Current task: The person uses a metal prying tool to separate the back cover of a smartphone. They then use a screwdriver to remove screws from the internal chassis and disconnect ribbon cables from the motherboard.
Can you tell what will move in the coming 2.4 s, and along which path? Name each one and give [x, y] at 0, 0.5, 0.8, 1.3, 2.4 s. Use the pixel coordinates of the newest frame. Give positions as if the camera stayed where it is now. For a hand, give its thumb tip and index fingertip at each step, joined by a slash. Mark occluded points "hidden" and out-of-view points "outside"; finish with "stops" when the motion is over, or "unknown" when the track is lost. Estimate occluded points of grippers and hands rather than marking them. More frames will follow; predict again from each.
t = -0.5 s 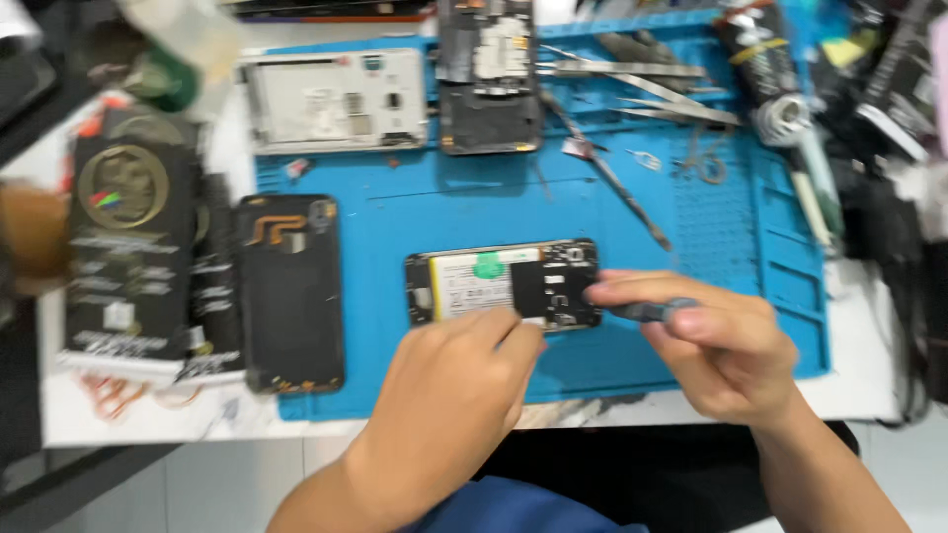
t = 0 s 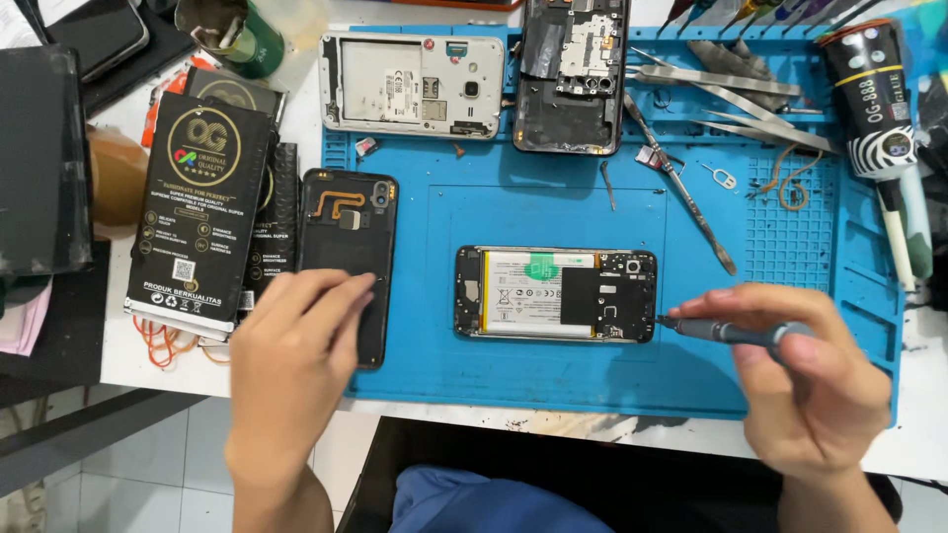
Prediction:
left hand: [362, 292]/[369, 278] [367, 289]/[381, 267] [358, 284]/[372, 263] [590, 320]/[610, 306] [623, 334]/[623, 303]
right hand: [757, 344]/[790, 338] [744, 350]/[758, 355] [743, 347]/[752, 322] [784, 357]/[790, 351] [716, 346]/[764, 360]

